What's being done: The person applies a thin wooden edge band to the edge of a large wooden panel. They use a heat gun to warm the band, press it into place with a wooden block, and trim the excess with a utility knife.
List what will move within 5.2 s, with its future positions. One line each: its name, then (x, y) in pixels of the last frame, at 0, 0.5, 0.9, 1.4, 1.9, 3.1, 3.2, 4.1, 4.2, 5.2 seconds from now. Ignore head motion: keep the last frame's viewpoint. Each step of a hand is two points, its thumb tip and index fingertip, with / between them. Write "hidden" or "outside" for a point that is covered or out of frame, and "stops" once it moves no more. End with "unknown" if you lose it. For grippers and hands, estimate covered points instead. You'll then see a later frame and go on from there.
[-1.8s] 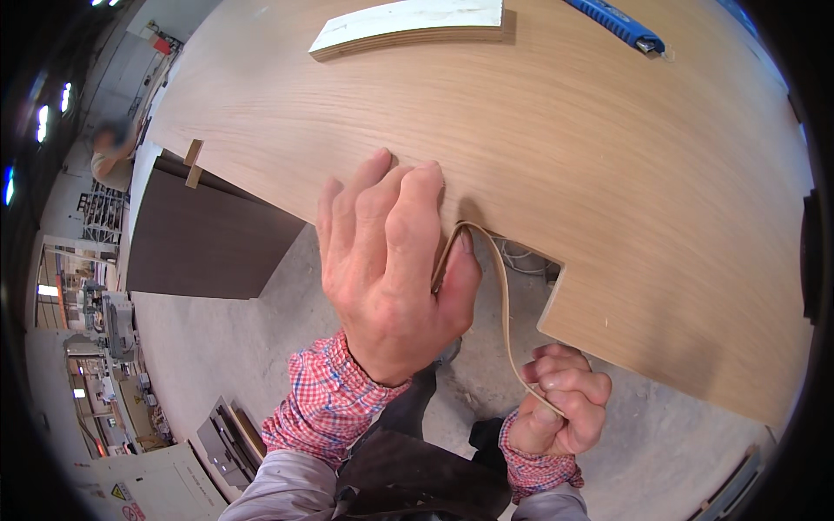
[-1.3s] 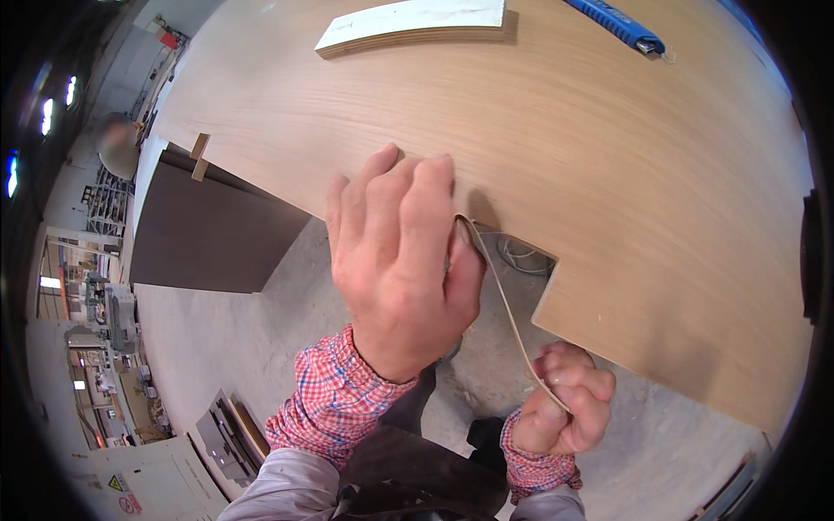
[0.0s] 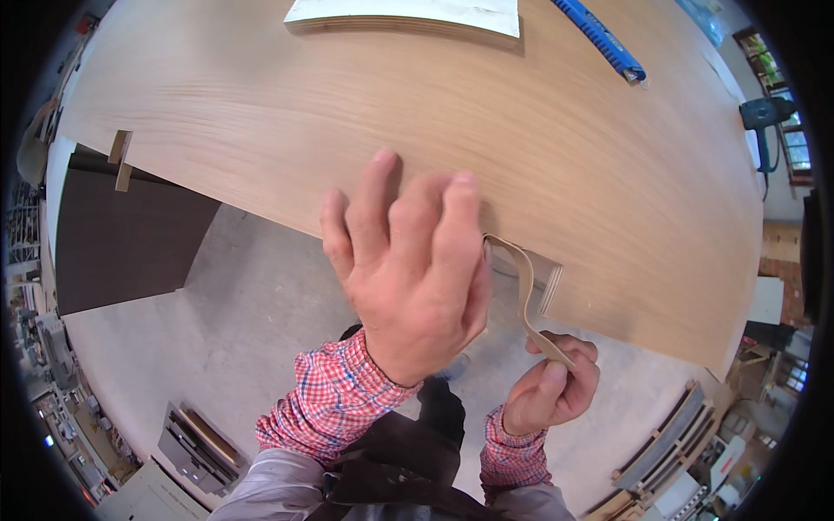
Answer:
thin wooden edge band strip: (525, 264) (514, 281) (504, 276) (500, 274) (492, 262) (509, 266) (538, 273) (507, 298) (508, 309) (525, 367)
white-faced plywood block: (404, 13) (404, 13) (404, 13) (404, 13) (404, 13) (404, 13) (404, 13) (404, 13) (404, 13) outside
left hand: (461, 247)/(467, 173) (432, 330)/(463, 191) (482, 271)/(607, 237) (462, 232)/(602, 257) (459, 222)/(596, 250) (502, 239)/(614, 252) (503, 240)/(612, 253) (508, 233)/(656, 162) (482, 37)/outside (542, 219)/(626, 202)
right hand: (555, 367)/(566, 351) (529, 379)/(534, 377) (498, 372)/(515, 374) (445, 360)/(446, 369) (450, 360)/(447, 364) (443, 363)/(486, 375) (455, 397)/(494, 423) (508, 335)/(548, 334) (522, 350)/(559, 345) (396, 478)/(476, 471)

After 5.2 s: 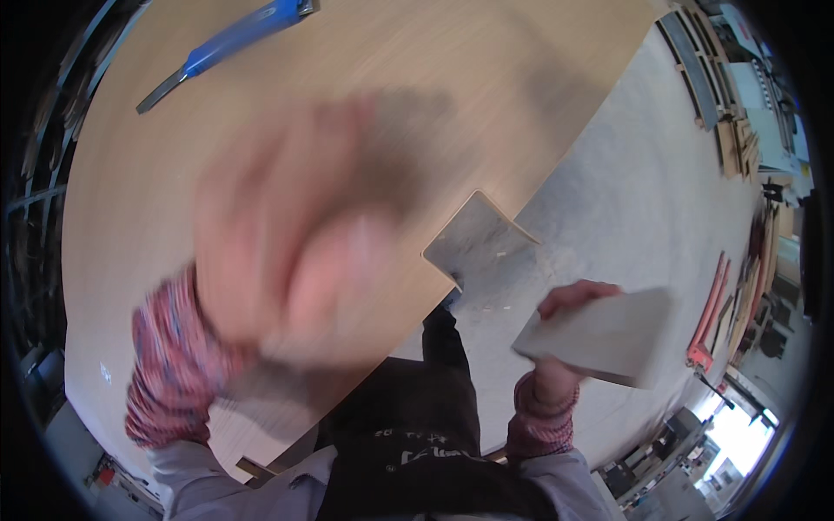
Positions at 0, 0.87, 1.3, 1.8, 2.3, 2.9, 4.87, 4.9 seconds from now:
white-faced plywood block: (599, 336) (473, 286) (497, 279) (515, 255) (519, 272) (493, 287) (497, 291) (499, 295)
left hand: (358, 230)/(372, 114) (433, 93)/(422, 17) (437, 94)/(446, 12) (452, 88)/(452, 19) (452, 91)/(447, 13) (465, 80)/(445, 23) (454, 69)/(435, 0) (453, 68)/(433, 1)
right hand: (539, 360)/(583, 285) (402, 220)/(428, 181) (416, 200)/(454, 150) (438, 220)/(483, 157) (513, 320)/(502, 239) (488, 338)/(490, 264) (495, 338)/(488, 271) (500, 336)/(492, 269)

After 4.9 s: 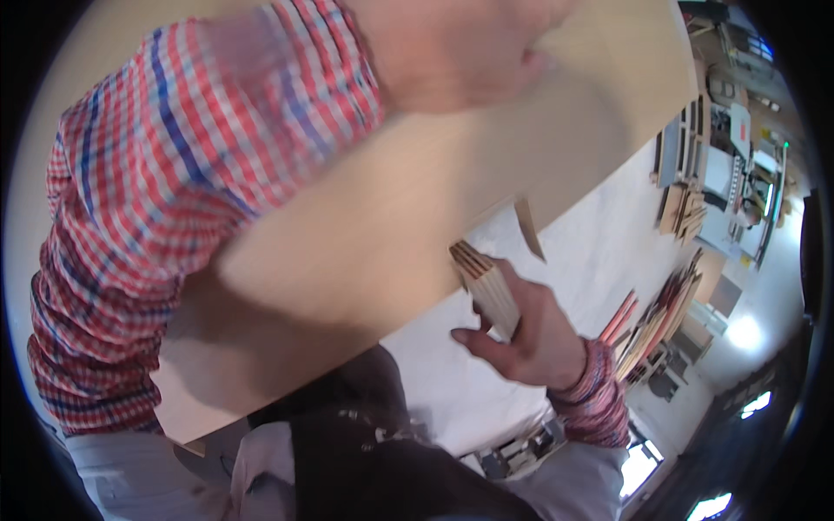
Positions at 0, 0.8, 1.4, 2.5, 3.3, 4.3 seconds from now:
white-faced plywood block: (489, 290) (465, 282) (401, 274) (389, 219) (413, 229) (539, 388)
left hand: (536, 40)/outside (528, 45)/outside (477, 44)/outside (488, 67)/outside (491, 70)/outside (477, 466)/(516, 419)
right hand: (458, 328)/(465, 253) (428, 326)/(430, 252) (411, 309)/(400, 258) (331, 201)/(397, 146) (378, 203)/(408, 164) (529, 434)/(537, 315)

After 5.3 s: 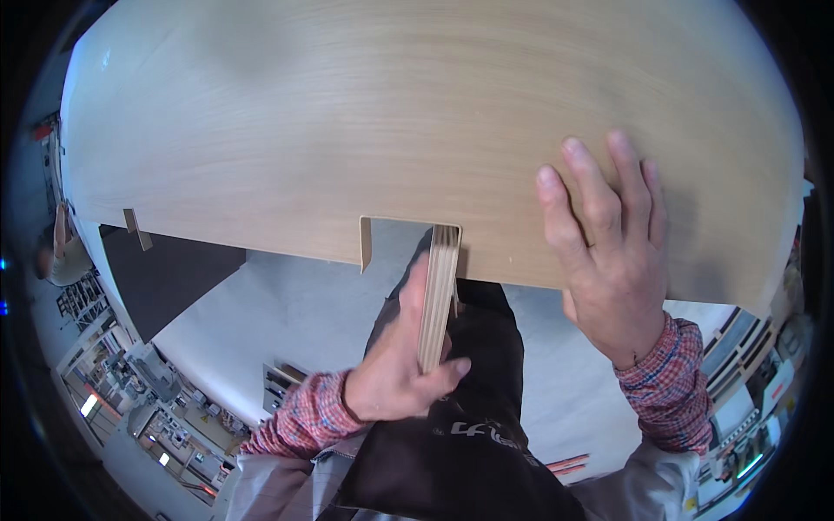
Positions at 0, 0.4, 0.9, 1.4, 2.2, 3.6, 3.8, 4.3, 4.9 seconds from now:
white-faced plywood block: (438, 300) (430, 306) (436, 300) (432, 293) (427, 307) (439, 292) (446, 292) (436, 355) (434, 222)
left hand: (464, 365)/(455, 310) (445, 364)/(423, 246) (444, 362)/(432, 248) (454, 354)/(450, 278) (464, 349)/(458, 291) (452, 344)/(451, 244) (470, 335)/(467, 267) (422, 390)/(415, 294) (274, 229)/(319, 191)
right hand: (594, 237)/(549, 180) (576, 229)/(542, 185) (591, 228)/(551, 172) (584, 219)/(556, 169) (567, 194)/(566, 151) (601, 229)/(565, 165) (613, 233)/(571, 166) (392, 425)/(443, 317) (388, 219)/(473, 209)

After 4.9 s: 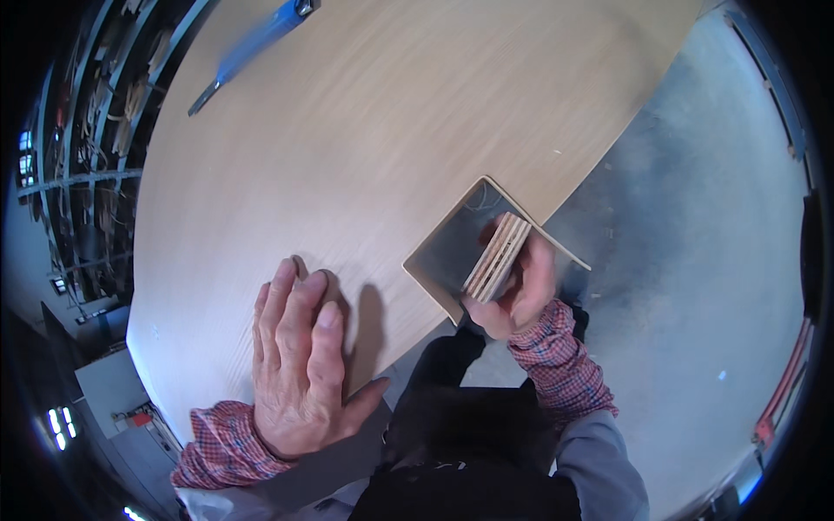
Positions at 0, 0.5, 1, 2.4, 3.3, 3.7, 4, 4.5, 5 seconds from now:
white-faced plywood block: (496, 259) (447, 228) (424, 218) (478, 309) (525, 303) (538, 294) (510, 300) (542, 362) (560, 377)
left hand: (370, 375)/(346, 293) (342, 337)/(348, 274) (334, 342)/(337, 263) (362, 358)/(370, 292) (376, 334)/(389, 265) (367, 345)/(381, 258) unknown
right hand: (464, 295)/(509, 214) (385, 247)/(449, 160) (380, 235)/(422, 154) (476, 358)/(454, 268) (503, 326)/(500, 290) (507, 298)/(494, 278) (487, 317)/(475, 279) (529, 396)/(522, 323) (586, 434)/(577, 366)

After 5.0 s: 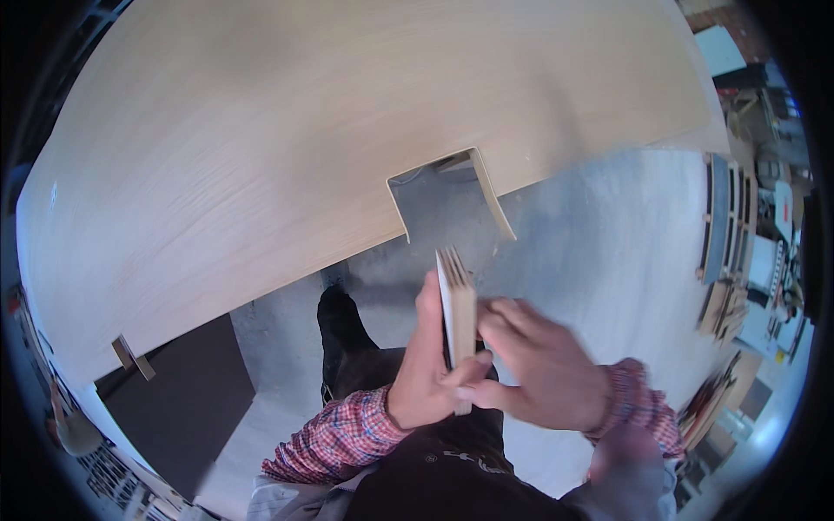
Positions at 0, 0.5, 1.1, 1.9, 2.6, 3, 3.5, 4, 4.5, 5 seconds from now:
white-faced plywood block: (457, 323) (480, 245) (470, 248) (475, 260) (499, 307) (488, 314) (477, 283) (474, 261) (459, 258) (461, 252)
left hand: (487, 355)/(445, 258) (510, 235)/(484, 201) (499, 233)/(480, 206) (515, 269)/(440, 204) (534, 356)/(467, 248) (494, 394)/(460, 274) (341, 257)/(394, 271) (363, 280)/(413, 280) (370, 289)/(410, 278) (360, 290)/(394, 278)
right hand: (475, 382)/(475, 317) (548, 142)/(512, 66) (535, 146)/(497, 77) (530, 129)/(497, 83) (568, 351)/(576, 263) (462, 368)/(497, 283) (475, 278)/(465, 228) (442, 296)/(469, 240) (426, 298)/(454, 229) (432, 279)/(449, 232)

